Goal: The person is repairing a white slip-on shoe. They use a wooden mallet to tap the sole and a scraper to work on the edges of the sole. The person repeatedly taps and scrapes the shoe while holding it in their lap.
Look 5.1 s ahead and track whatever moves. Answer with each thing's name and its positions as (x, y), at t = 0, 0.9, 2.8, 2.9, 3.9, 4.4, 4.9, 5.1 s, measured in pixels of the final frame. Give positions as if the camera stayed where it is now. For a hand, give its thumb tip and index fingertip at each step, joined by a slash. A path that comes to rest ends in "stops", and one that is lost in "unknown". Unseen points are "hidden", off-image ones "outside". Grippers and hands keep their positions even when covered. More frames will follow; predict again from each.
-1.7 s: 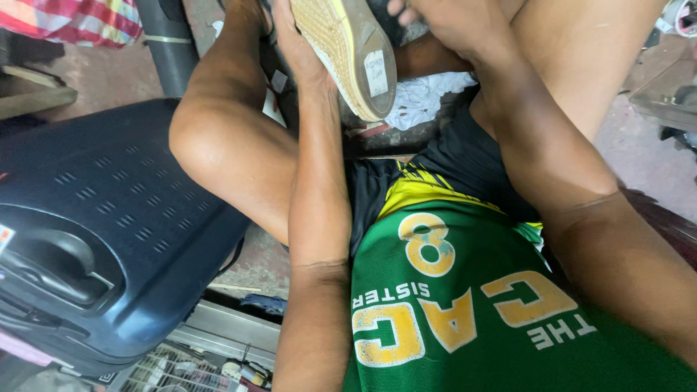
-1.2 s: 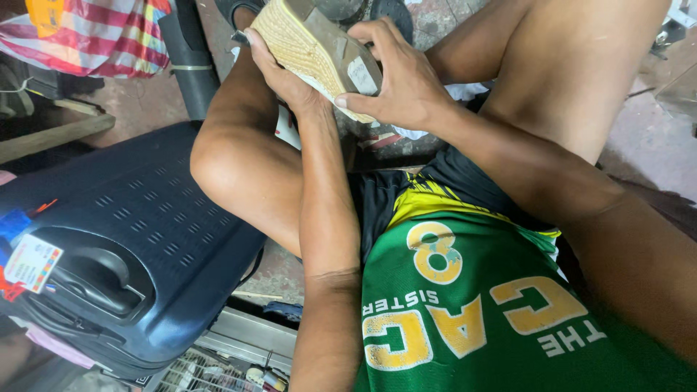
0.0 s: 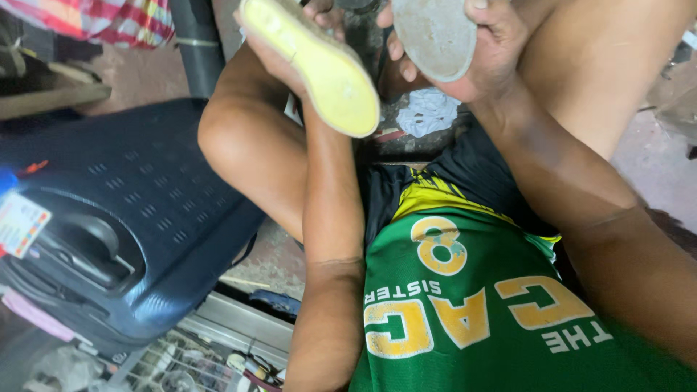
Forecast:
woven wedge shoe with yellow underside: (310, 63) (312, 58) (384, 4) (372, 30) (371, 49) (395, 24) outside outside
gray-brown outsole with white sticker: (433, 24) (410, 23) outside (437, 4) (386, 31) (412, 13) outside outside
left hand: (240, 16)/outside (237, 22)/outside outside (305, 5)/outside outside outside outside outside
right hand: (479, 4)/(406, 7) (413, 57)/(377, 15) (428, 36)/outside (430, 47)/outside (411, 67)/(421, 0) (426, 51)/(435, 3) (428, 36)/outside (433, 35)/outside

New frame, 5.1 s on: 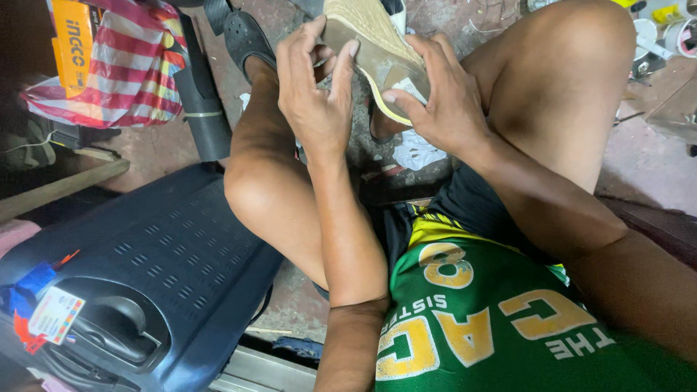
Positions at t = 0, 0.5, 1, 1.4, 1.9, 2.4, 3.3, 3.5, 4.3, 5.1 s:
woven wedge shoe with yellow underside: (372, 38) (373, 43) (381, 65) (373, 68) (355, 75) (360, 73) (331, 63) (331, 61) (353, 70) (350, 68)
gray-brown outsole with white sticker: (377, 65) (378, 68) (394, 54) (392, 54) (370, 64) (444, 56) (450, 43) (450, 43) (415, 65) (376, 69)
left hand: (352, 46)/(320, 20) (343, 43)/(316, 19) (336, 34)/(315, 15) (316, 37)/(347, 18) (302, 50)/(333, 29) (298, 53)/(324, 39) (282, 60)/(304, 25) (283, 61)/(302, 27) (284, 57)/(309, 36) (296, 54)/(323, 28)
right hand: (388, 97)/(409, 38) (388, 96)/(409, 37) (396, 82)/(408, 40) (392, 78)/(398, 39) (396, 70)/(403, 52) (460, 29)/(447, 35) (454, 30)/(418, 64) (455, 30)/(417, 65) (437, 43)/(418, 46) (390, 83)/(397, 59)

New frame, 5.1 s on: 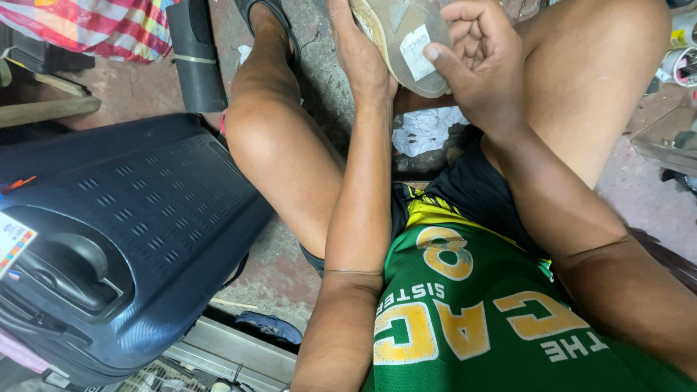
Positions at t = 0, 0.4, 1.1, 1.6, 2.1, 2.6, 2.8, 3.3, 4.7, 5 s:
woven wedge shoe with yellow underside: (381, 30) (389, 34) (376, 33) (384, 28) (397, 18) (403, 16) (394, 24) (333, 27) (363, 5) (362, 9)
gray-brown outsole with white sticker: (414, 33) (418, 32) (389, 30) (397, 31) (421, 35) (547, 17) (551, 15) outside outside outside
left hand: (329, 0)/outside outside (312, 9)/outside (315, 8)/outside outside outside outside (267, 8)/outside outside outside
right hand: (432, 47)/(445, 22) (432, 35)/(446, 18) (451, 50)/(449, 23) (499, 99)/(535, 51) (441, 132)/(483, 73) (553, 72)/(531, 45) (560, 66)/(540, 32) (536, 60)/(511, 16) (566, 58)/outside (561, 58)/outside

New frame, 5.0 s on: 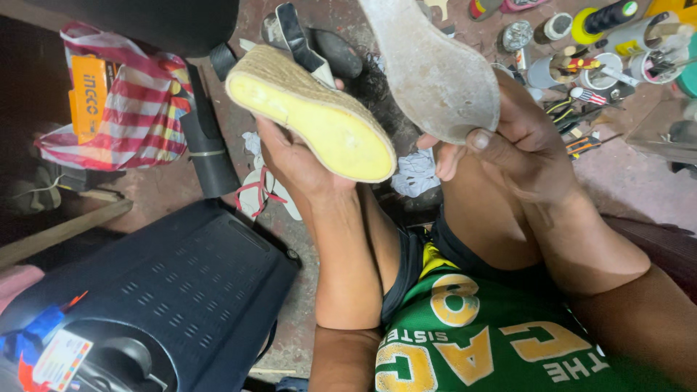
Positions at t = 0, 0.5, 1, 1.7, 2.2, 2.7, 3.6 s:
woven wedge shoe with yellow underside: (311, 112) (314, 108) (316, 110) (321, 102) (336, 94) (344, 92) (457, 48)
gray-brown outsole with white sticker: (433, 63) (427, 69) (402, 82) (332, 108) (348, 112) (357, 111) (494, 48)
left hand: (254, 108)/(274, 66) (254, 114)/(265, 71) (256, 115)/(280, 72) (269, 105)/(289, 67) (290, 111)/(311, 72) (304, 112)/(316, 72) (275, 116)/(269, 81)
right hand: (469, 135)/(442, 86) (468, 139)/(438, 95) (449, 150)/(423, 118) (396, 181)/(395, 111) (390, 183)/(407, 103) (391, 186)/(435, 75) (471, 106)/(546, 24)

